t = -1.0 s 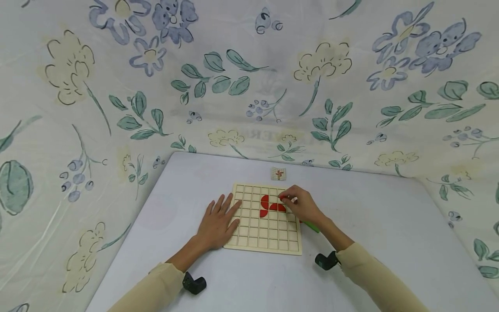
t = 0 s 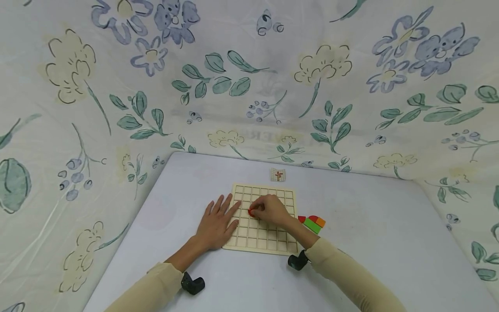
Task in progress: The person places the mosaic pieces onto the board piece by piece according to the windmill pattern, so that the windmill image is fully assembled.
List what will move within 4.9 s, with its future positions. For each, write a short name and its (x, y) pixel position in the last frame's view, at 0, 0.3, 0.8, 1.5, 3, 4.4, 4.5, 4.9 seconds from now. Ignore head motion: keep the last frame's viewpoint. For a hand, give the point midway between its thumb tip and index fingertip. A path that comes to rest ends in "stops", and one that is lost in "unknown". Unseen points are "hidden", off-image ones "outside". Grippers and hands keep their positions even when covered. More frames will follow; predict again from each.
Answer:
red quarter-circle tile: (302, 219) (302, 219) (302, 219) (302, 219) (302, 219) (303, 207) (301, 206) (295, 207)
right hand: (245, 211) (246, 212) (246, 214) (253, 211) (299, 216) (298, 208) (296, 207) (288, 207)

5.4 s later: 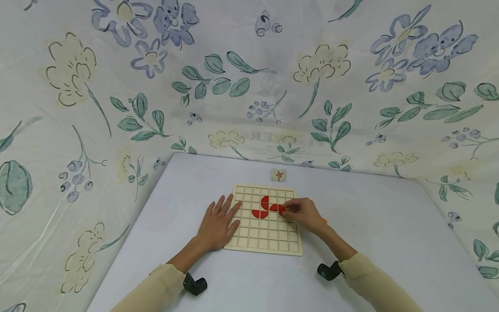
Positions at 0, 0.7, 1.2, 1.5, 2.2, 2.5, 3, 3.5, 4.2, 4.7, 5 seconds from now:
red quarter-circle tile: (282, 210) (272, 214) stops
red quarter-circle tile: (315, 217) (315, 217) (315, 217) (315, 217) (315, 217) (316, 218) (316, 218) (317, 218) (310, 215) (302, 212) (294, 218)
right hand: (277, 211) (267, 214) (266, 218) (269, 217) (290, 218) (298, 217) (308, 217) (313, 219) (305, 217) (295, 212) (290, 217)

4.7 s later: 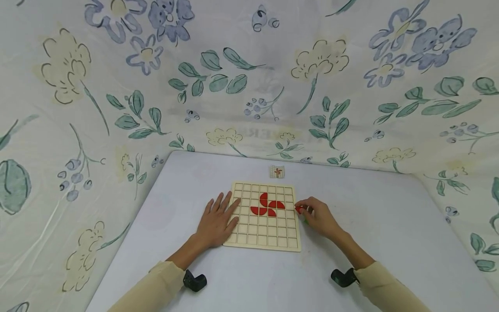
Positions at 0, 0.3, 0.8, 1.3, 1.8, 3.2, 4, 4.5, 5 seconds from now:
red quarter-circle tile: (300, 209) (293, 214) (292, 207) (292, 208) (282, 215) (269, 221) stops
right hand: (293, 209) (289, 214) (286, 209) (284, 210) (276, 217) (265, 224) (264, 225) (267, 224) (280, 225)

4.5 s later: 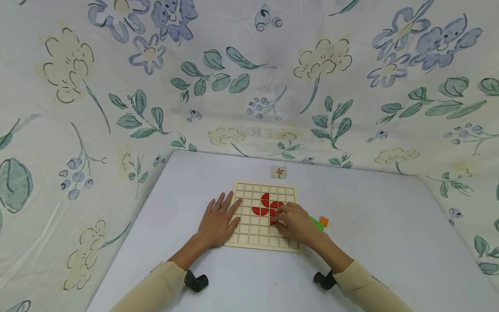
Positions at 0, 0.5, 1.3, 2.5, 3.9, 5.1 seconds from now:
green square tile: (313, 220) (313, 220) (313, 220) (306, 233) (269, 220) (256, 219)
right hand: (268, 225) (281, 226) (302, 222) (300, 236) (263, 221) (249, 222)

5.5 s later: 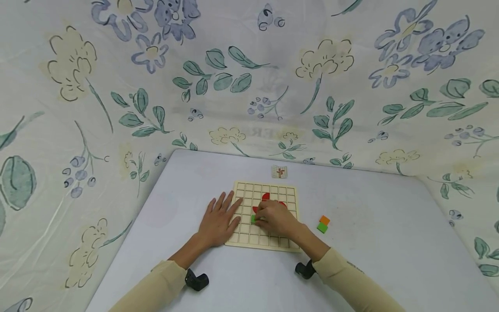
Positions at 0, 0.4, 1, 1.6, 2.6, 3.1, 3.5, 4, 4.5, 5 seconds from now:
right hand: (250, 223) (259, 224) (290, 225) (305, 218) (249, 221) (252, 219) (259, 219) (258, 224) (272, 223) (304, 222)

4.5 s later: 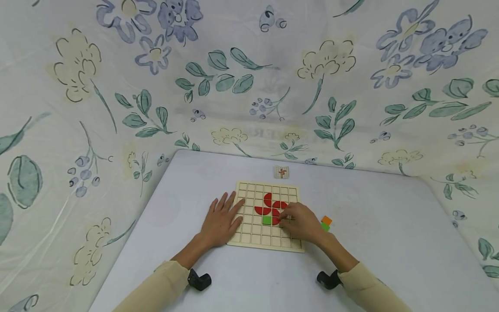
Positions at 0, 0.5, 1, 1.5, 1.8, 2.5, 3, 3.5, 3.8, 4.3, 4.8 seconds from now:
orange square tile: (327, 220) (327, 220) (326, 220) (333, 223) (331, 221) (292, 218) (267, 227) stops
right hand: (274, 223) (306, 222) (322, 221) (329, 226) (326, 223) (286, 220) (261, 228) (259, 231) (260, 231) (264, 231) (289, 230)

